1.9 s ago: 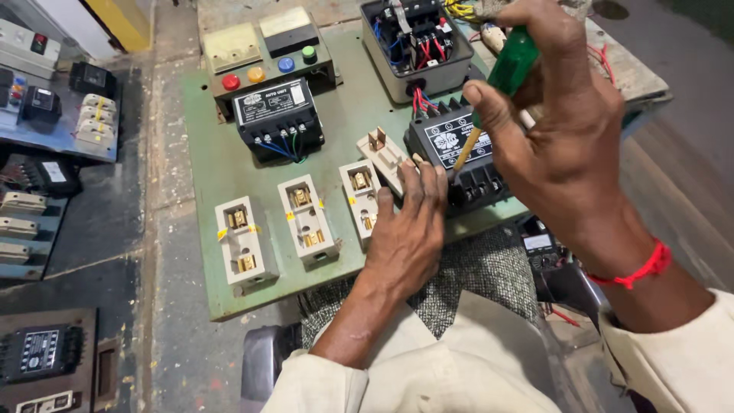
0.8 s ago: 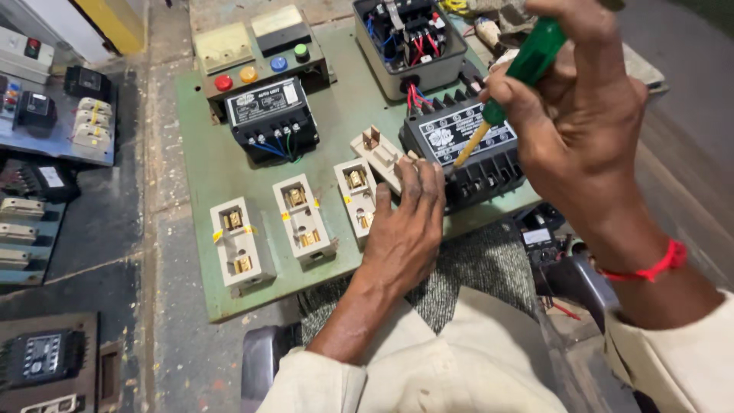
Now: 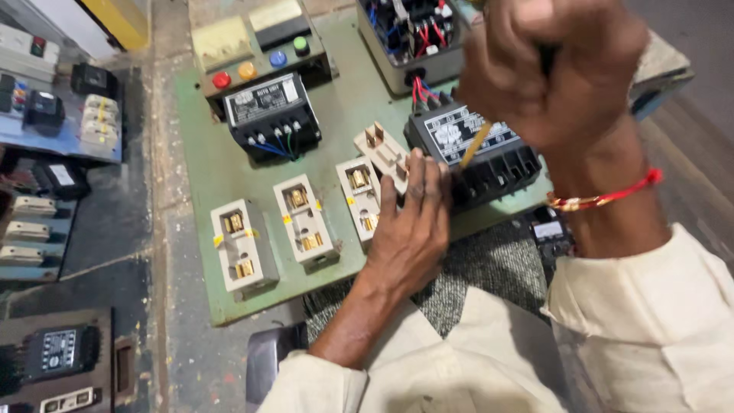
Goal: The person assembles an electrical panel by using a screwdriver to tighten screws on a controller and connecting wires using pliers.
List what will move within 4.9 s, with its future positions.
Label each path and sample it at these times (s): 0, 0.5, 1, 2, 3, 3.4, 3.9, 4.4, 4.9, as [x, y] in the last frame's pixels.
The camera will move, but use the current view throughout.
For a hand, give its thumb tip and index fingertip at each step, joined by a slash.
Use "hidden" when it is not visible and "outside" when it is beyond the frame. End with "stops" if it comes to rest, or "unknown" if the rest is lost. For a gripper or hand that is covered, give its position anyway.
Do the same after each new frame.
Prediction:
green-handled screwdriver: [487, 126] [497, 112] [485, 120] [491, 127] [503, 136] [525, 112] [649, 197] hidden hidden
left hand: [432, 220]/[437, 167] [433, 230]/[442, 171] [429, 228]/[437, 171] [434, 221]/[441, 171] [430, 226]/[440, 173] [446, 252]/[436, 169] [451, 195]/[457, 115] [449, 196]/[452, 110] [453, 195]/[441, 96]
right hand: outside/[538, 71] [514, 8]/[509, 80] outside/[499, 75] outside/[534, 76] [592, 10]/[552, 86] outside/[591, 41] [662, 104]/[649, 161] [622, 121]/[618, 159] [533, 57]/[549, 53]

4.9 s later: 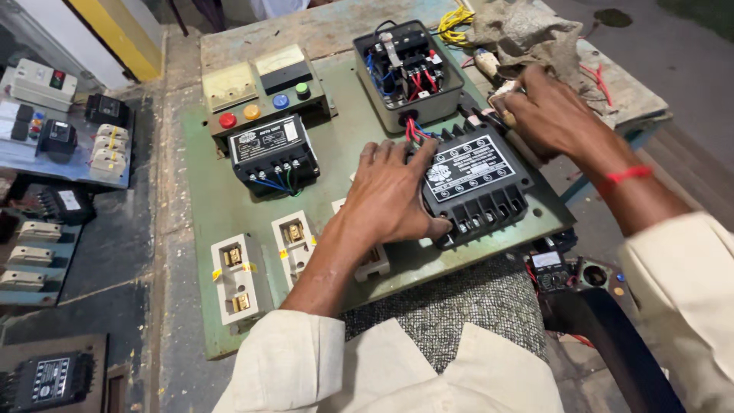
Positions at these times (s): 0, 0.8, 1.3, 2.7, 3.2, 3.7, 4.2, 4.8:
green-handled screwdriver: hidden [520, 93] [547, 100] stops
short red wire: hidden hidden hidden [581, 152] [603, 138] [590, 179] [577, 206] [710, 267]
white ceramic fuse carrier with copper prongs: [367, 200] [367, 200] [365, 197] [403, 187] [398, 196] stops
left hand: [441, 232]/[428, 135] [372, 175]/[355, 133] [392, 234]/[361, 153] [413, 196]/[415, 134] [572, 261]/[589, 219] [603, 203]/[607, 204] [603, 225]/[617, 240] [681, 277]/[664, 283]
right hand: [518, 97]/[534, 92] [504, 107]/[513, 81] [454, 141]/[456, 112] [603, 148]/[600, 158] [617, 140]/[610, 152] [589, 247]/[582, 259] [561, 287]/[548, 285] outside

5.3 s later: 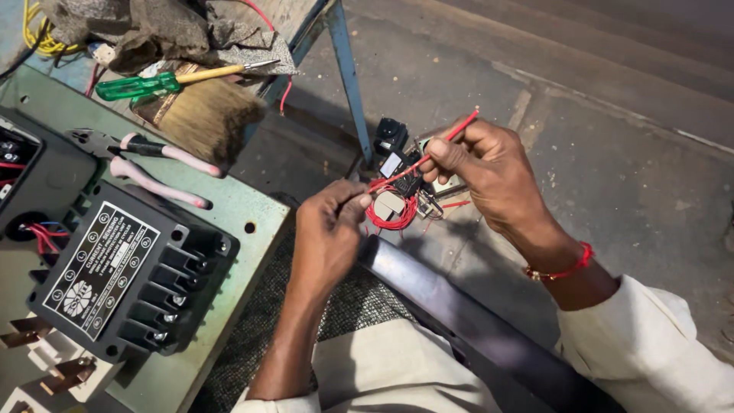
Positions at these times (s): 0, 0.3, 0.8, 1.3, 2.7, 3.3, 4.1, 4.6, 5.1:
pink-handled pliers: [143, 159] [143, 159] [143, 159] [143, 159] [211, 230] [213, 369] [192, 340] [205, 351] [225, 360]
short red wire: [384, 184] [384, 193] [336, 247] [206, 291] [80, 355] outside outside outside outside
left hand: [364, 200]/[371, 196] [379, 198]/[384, 193] [317, 257]/[322, 236] [161, 332]/[175, 313] [60, 382]/[99, 356] outside outside outside outside
right hand: [436, 145]/[429, 150] [422, 155]/[413, 159] [380, 176]/[377, 188] [243, 158]/[244, 181] [199, 224]/[180, 231] [171, 378]/[164, 385] outside/[179, 363] [196, 412]/[185, 381] [221, 395]/[189, 368]

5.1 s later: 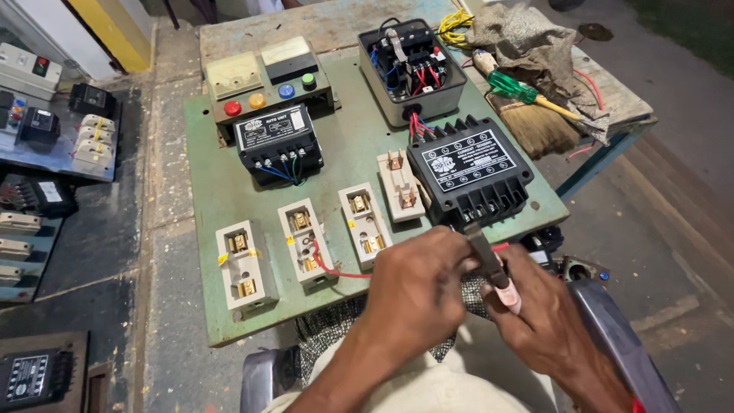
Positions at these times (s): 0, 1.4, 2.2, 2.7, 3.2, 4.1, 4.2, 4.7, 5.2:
pink-handled pliers: [497, 275] [533, 277] [522, 259] [515, 248] [549, 263] [481, 233] [485, 220] [512, 203] [514, 223]
short red wire: [384, 273] [464, 163] [445, 54] [467, 38] [414, 91] [389, 106] [394, 105] [429, 150] [462, 193]
left hand: [459, 269]/[471, 262] [453, 151]/[474, 142] [443, 57]/[453, 63] [449, 43]/[451, 48] [390, 49]/[405, 58] [362, 86]/[376, 95] [369, 87]/[383, 98] [480, 187]/[466, 198] [480, 200]/[493, 185]
right hand: [491, 292]/[488, 259] [568, 227]/[553, 218] [463, 157]/[481, 176] [536, 152]/[540, 176] [606, 189]/[571, 199] [472, 292]/[469, 233] [475, 280]/[471, 219] [493, 253]/[496, 221] [506, 263]/[515, 203]

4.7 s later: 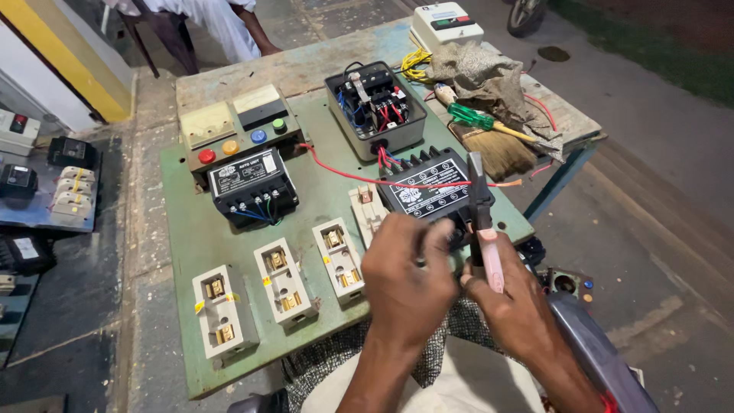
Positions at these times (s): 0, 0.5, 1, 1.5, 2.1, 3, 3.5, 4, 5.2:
pink-handled pliers: [484, 229] [486, 250] [487, 254] [481, 255] [503, 289] [510, 216] [449, 306] [525, 284] [485, 229]
short red wire: [401, 184] [428, 227] [407, 222] [409, 226] [419, 227] [441, 115] [341, 113] [369, 138] [424, 187]
left hand: [446, 220]/[435, 230] [446, 232]/[456, 218] [462, 237]/[460, 222] [448, 236]/[450, 217] [471, 245]/[478, 225] [425, 87]/[445, 92] [336, 72]/[350, 78] [319, 103]/[331, 107] [422, 215]/[420, 228]
right hand: [471, 279]/[472, 248] [482, 289]/[485, 231] [471, 305]/[468, 267] [472, 308]/[468, 261] [523, 262]/[469, 263] [478, 222]/[486, 215] [452, 237]/[465, 223] [523, 237]/[510, 235] [465, 260]/[468, 241]

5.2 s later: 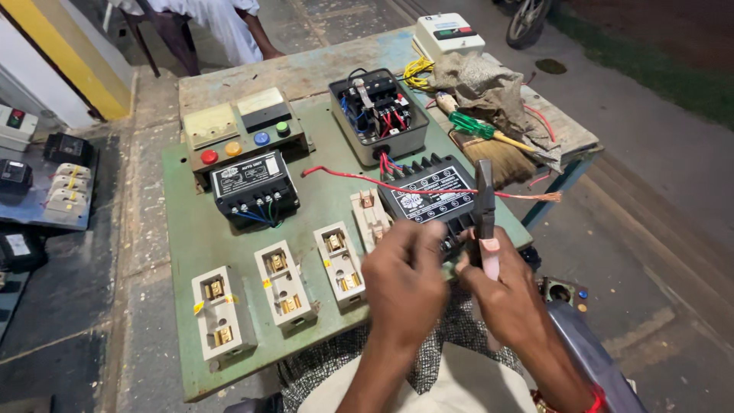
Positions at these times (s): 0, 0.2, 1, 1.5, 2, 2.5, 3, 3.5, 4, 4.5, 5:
pink-handled pliers: [487, 235] [487, 246] [487, 263] [487, 272] [486, 269] [505, 291] [495, 266] [552, 230] [558, 244] [490, 338] [473, 313]
short red wire: [427, 192] [425, 210] [420, 235] [420, 240] [420, 242] [456, 232] [456, 185] [416, 112] [415, 105] [378, 161] [363, 188]
left hand: [426, 220]/[424, 233] [457, 239]/[457, 206] [451, 243]/[460, 224] [458, 251]/[457, 234] [455, 252]/[459, 240] [474, 247]/[479, 227] [409, 130]/[431, 128] [416, 99]/[424, 107] [406, 82]/[418, 84] [298, 69]/[326, 82] [295, 109]/[323, 120]
right hand: [467, 266]/[470, 247] [466, 270]/[470, 241] [471, 297]/[464, 255] [473, 312]/[454, 288] [473, 307]/[461, 261] [514, 222]/[479, 225] [502, 225]/[501, 202] [421, 210]/[449, 211] [430, 237]/[459, 240] [490, 239]/[465, 252] [440, 248]/[429, 255]

